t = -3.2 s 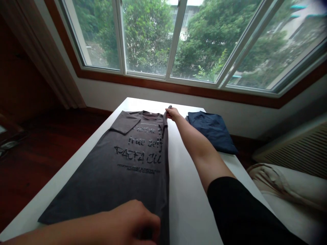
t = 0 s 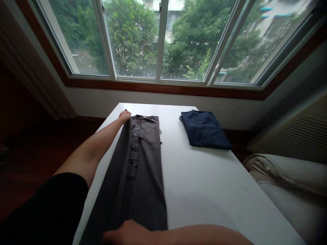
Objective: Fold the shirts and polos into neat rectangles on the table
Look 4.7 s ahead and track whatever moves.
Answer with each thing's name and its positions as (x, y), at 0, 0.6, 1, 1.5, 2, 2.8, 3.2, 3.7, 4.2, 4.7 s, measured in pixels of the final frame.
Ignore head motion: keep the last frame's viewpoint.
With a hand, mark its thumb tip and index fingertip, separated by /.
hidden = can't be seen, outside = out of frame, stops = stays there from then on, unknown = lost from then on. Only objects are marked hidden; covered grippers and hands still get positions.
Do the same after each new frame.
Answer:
dark gray printed T-shirt: (135, 170) (137, 168) (136, 170) (134, 175) (132, 185) (129, 190) (128, 196) outside (156, 221) (148, 177)
right hand: outside outside outside (122, 236)/(121, 231) (172, 234)/(159, 219) outside/(139, 239) outside unknown

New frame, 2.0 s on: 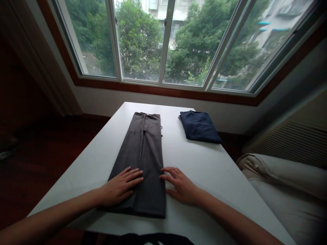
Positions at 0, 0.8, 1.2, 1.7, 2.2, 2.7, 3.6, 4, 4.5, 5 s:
dark gray printed T-shirt: (141, 157) (139, 160) (140, 161) (156, 201) (160, 173) (152, 160) (153, 164) (152, 160) (153, 160) (155, 157)
left hand: (130, 189)/(144, 177) (112, 192)/(124, 186) (110, 194)/(121, 196) outside (132, 141)/(138, 142) (134, 138)/(132, 130) (147, 141)/(146, 135) (137, 134)/(135, 130) (136, 138)/(133, 131) (138, 134)/(134, 130)
right hand: (170, 189)/(161, 179) (159, 207)/(147, 189) (162, 204)/(151, 202) outside (187, 135)/(180, 139) (166, 136)/(164, 130) (150, 142)/(151, 135) (158, 141)/(161, 133) (166, 137)/(168, 132) (166, 139)/(163, 134)

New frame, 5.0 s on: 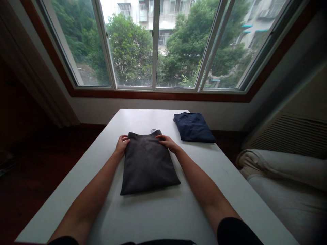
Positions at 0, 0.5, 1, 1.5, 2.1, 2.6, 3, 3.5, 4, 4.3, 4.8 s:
dark gray printed T-shirt: (148, 162) (155, 147) stops
left hand: (131, 139)/(128, 137) (139, 129)/(141, 126) (154, 149)/(154, 142) (155, 162)/(153, 150) (153, 162)/(152, 150) (146, 155)/(145, 147) (140, 151)/(139, 144) (145, 155)/(146, 146) (147, 157)/(149, 147) (151, 165)/(152, 153) (151, 165)/(153, 153)
right hand: (159, 142)/(156, 138) (169, 128)/(169, 125) (156, 144)/(156, 138) (154, 157)/(155, 147) (155, 161)/(156, 147) (162, 154)/(161, 145) (163, 153)/(162, 145) (165, 151)/(164, 145) (164, 153)/(163, 146) (158, 160)/(156, 149) (159, 158)/(158, 148)

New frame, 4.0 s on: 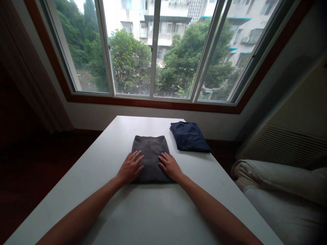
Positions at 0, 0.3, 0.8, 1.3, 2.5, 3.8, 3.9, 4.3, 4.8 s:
left hand: (143, 167)/(145, 157) (146, 176)/(148, 163) (147, 176)/(149, 163) (146, 175)/(150, 161) (145, 174)/(148, 163) (145, 173)/(147, 162) (145, 174)/(147, 162) (145, 173)/(147, 162) (141, 168)/(144, 160)
right hand: (160, 162)/(159, 155) (154, 171)/(153, 159) (155, 169)/(154, 158) (159, 163)/(160, 153) (158, 163)/(158, 151) (155, 169)/(154, 159) stops

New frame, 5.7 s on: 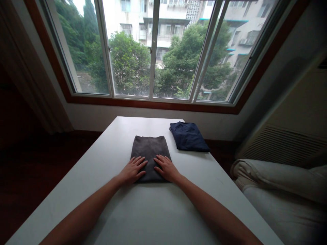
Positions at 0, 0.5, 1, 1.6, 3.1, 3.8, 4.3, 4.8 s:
left hand: (146, 173)/(148, 162) (143, 168)/(145, 159) (141, 166)/(142, 157) (139, 163)/(139, 155) (142, 167)/(143, 158) (146, 175)/(151, 164) (146, 174)/(149, 162) (143, 169)/(144, 159)

